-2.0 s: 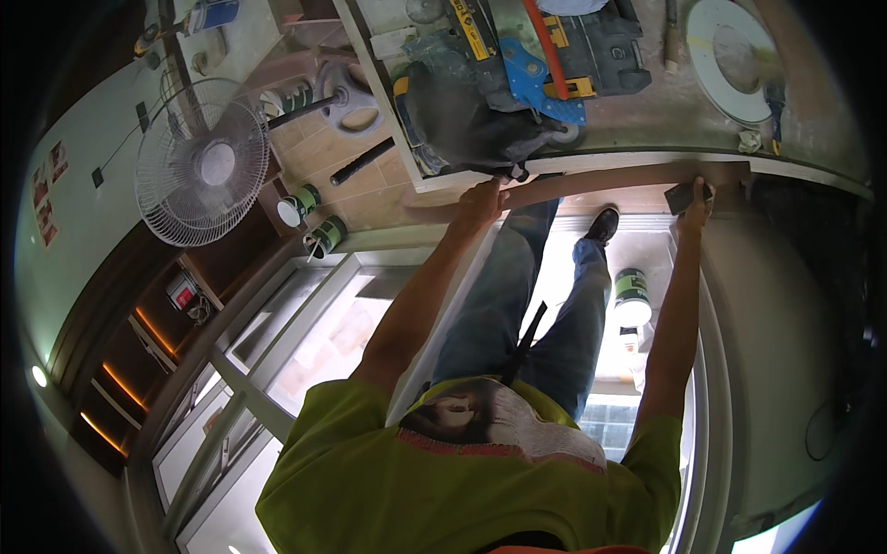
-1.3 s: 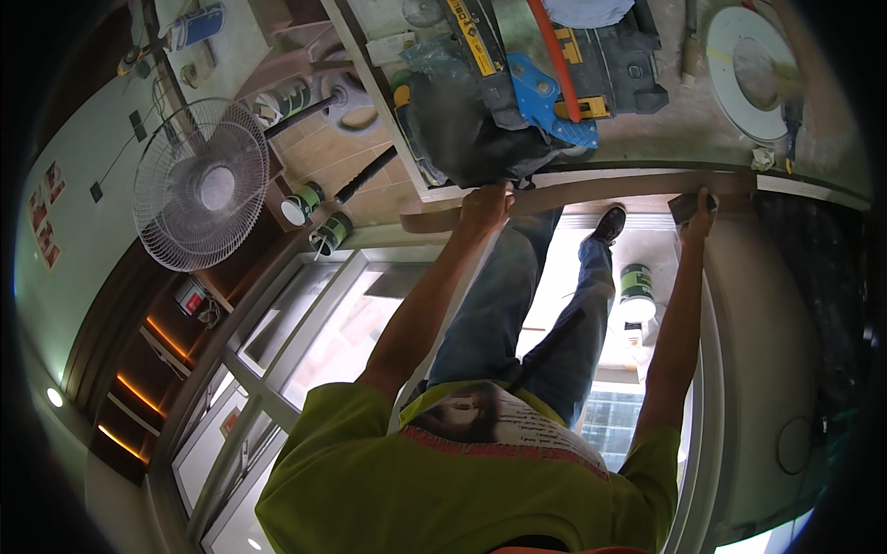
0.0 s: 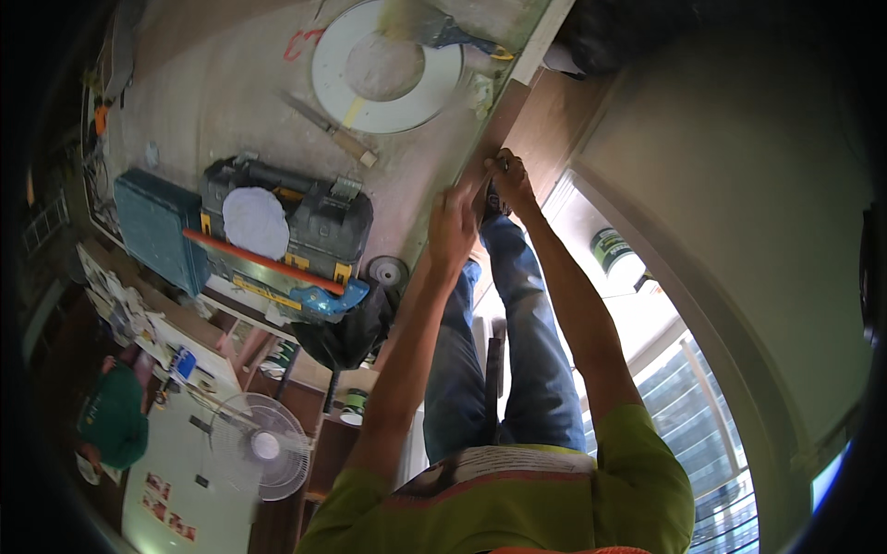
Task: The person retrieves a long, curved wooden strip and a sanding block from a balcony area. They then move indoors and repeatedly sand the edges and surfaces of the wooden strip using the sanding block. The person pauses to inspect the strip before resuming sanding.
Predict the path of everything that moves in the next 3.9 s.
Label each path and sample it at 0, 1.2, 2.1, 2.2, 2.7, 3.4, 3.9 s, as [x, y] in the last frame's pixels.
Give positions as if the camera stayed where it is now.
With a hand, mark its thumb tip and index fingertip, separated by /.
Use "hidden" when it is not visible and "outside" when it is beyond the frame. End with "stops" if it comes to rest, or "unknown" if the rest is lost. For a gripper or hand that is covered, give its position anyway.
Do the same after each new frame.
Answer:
dark sanding block: [500, 166] [508, 112] [502, 137] [504, 102] [503, 132] [506, 112] [535, 101]
left hand: [467, 204]/[465, 188] [502, 106]/[497, 83] [503, 111]/[491, 90] [506, 114]/[498, 91] [499, 103]/[491, 85] [499, 108]/[490, 90] [509, 100]/[506, 82]
right hand: [486, 162]/[496, 160] [518, 106]/[515, 101] [500, 111]/[526, 102] [502, 97]/[535, 95] [501, 126]/[519, 116] [508, 109]/[527, 103] [564, 72]/[565, 67]

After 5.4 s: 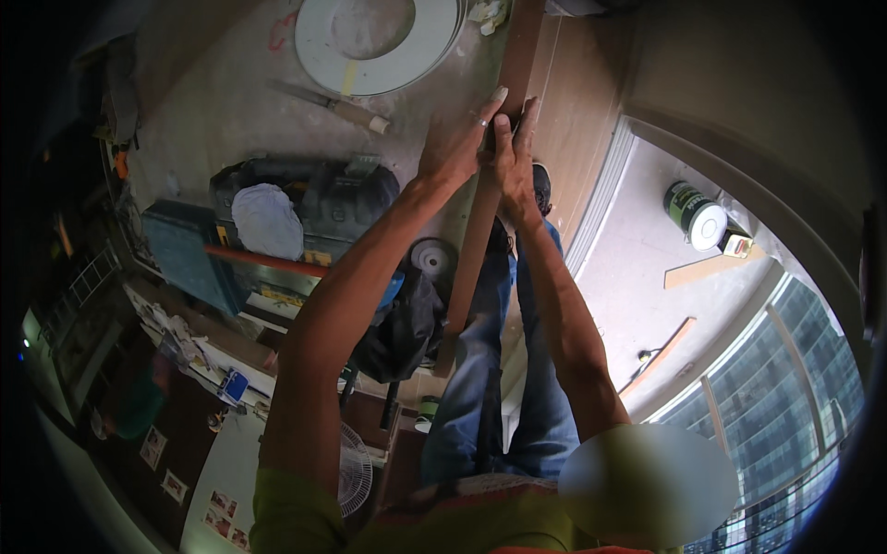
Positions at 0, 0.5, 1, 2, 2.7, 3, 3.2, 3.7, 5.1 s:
long brown wooden strip: [488, 197] [494, 178] [496, 178] [496, 179] [495, 176] [491, 171] [488, 182] [504, 163] [502, 152]
dark sanding block: [499, 133] [524, 75] [524, 85] [534, 141] [541, 108] [526, 137] [505, 127] [543, 56] [553, 70]
left hand: [493, 155]/[498, 96] [489, 159]/[494, 110] [494, 161]/[498, 107] [496, 164]/[505, 98] [489, 186]/[508, 132] [488, 186]/[497, 123] [484, 184]/[491, 122] [500, 188]/[503, 128] [487, 187]/[500, 122]
right hand: [497, 120]/[539, 103] [516, 52]/[554, 53] [512, 75]/[550, 68] [517, 130]/[519, 126] [522, 98]/[524, 96] [510, 122]/[543, 106] [495, 108]/[529, 87] [524, 59]/[561, 51] [552, 32]/[563, 21]

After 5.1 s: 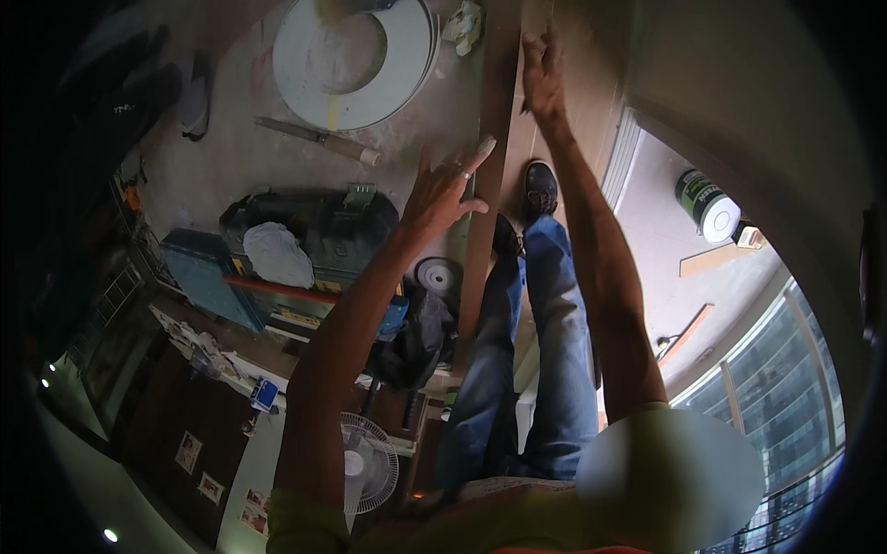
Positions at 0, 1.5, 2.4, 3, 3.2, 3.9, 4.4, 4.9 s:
long brown wooden strip: [491, 173] [487, 189] [488, 180] [494, 180] [487, 168] [486, 167] [484, 184] [489, 191]
dark sanding block: [534, 80] [535, 121] [492, 209] [518, 82] [492, 171] [489, 173] [503, 117] [530, 125]
left hand: [479, 209]/[484, 143] [473, 217]/[483, 149] [461, 206]/[479, 152] [482, 213]/[483, 153] [475, 210]/[475, 154] [474, 206]/[479, 148] [471, 213]/[477, 154] [479, 211]/[489, 145]
right hand: [528, 40]/[539, 23] [515, 104]/[538, 83] [475, 200]/[521, 173] [499, 63]/[546, 51] [483, 142]/[521, 124] [479, 149]/[520, 127] [485, 105]/[523, 85] [507, 121]/[509, 111]

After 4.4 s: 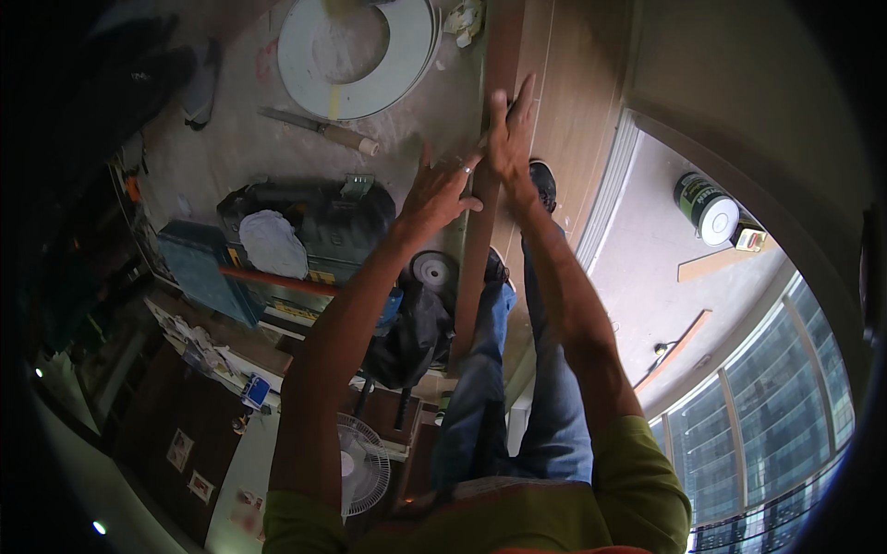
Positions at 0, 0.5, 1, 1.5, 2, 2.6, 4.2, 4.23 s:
long brown wooden strip: [488, 175] [492, 181] [490, 191] [488, 197] [492, 184] [492, 179] [489, 206] [490, 207]
dark sanding block: [509, 108] [535, 117] [544, 102] [532, 128] [487, 204] [502, 155] [530, 154] [530, 154]
left hand: [474, 203]/[482, 143] [481, 201]/[494, 134] [478, 218]/[495, 170] [475, 219]/[493, 161] [468, 211]/[492, 155] [463, 218]/[473, 166] [481, 216]/[495, 156] [480, 216]/[494, 157]
right hand: [492, 95]/[530, 79] [513, 113]/[515, 103] [519, 73]/[525, 65] [512, 116]/[531, 99] [481, 196]/[525, 170] [484, 150]/[532, 128] [509, 150]/[507, 141] [508, 150]/[507, 141]

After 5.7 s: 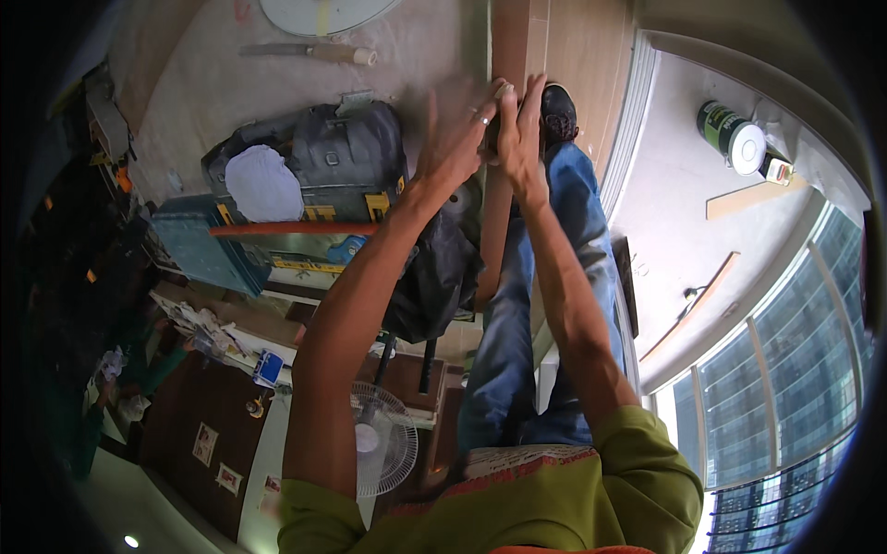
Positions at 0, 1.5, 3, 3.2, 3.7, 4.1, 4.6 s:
long brown wooden strip: [506, 108] [501, 92] [498, 85] [503, 73] [501, 78] [502, 87] [502, 80]
dark sanding block: [499, 127] [516, 72] [517, 45] [559, 6] [535, 79] [531, 37] [543, 49]
left hand: [481, 145]/[504, 89] [478, 158]/[486, 95] [486, 160]/[485, 109] [494, 154]/[501, 84] [492, 155]/[502, 87] [489, 175]/[501, 115] [491, 173]/[502, 110]
right hand: [504, 101]/[542, 84] [500, 71]/[533, 57] [504, 40]/[541, 27] outside [508, 59]/[517, 57] outside/[517, 2] [524, 9]/[531, 5]

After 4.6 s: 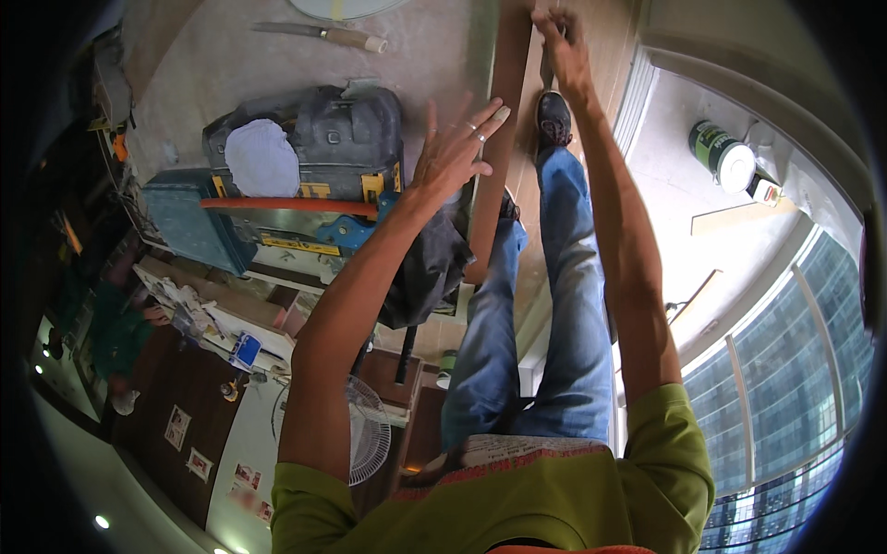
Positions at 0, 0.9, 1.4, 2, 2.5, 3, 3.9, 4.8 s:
long brown wooden strip: [507, 83] [507, 77] [505, 73] [508, 71] [506, 68] [501, 81] [506, 73] [508, 63]
dark sanding block: [550, 58] [520, 89] [495, 154] [525, 58] [510, 100] [558, 69] [549, 40] [496, 154]
left hand: [486, 172]/[504, 111] [457, 168]/[489, 117] [478, 151]/[491, 108] [487, 163]/[490, 109] [485, 171]/[487, 114] [482, 169]/[492, 106] [487, 169]/[502, 114] [470, 152]/[497, 104]
right hand: [537, 19]/[544, 16] [498, 91]/[540, 80] [487, 141]/[530, 122] [512, 45]/[547, 38] [495, 89]/[540, 74] [540, 29]/[532, 25] outside [485, 141]/[532, 121]

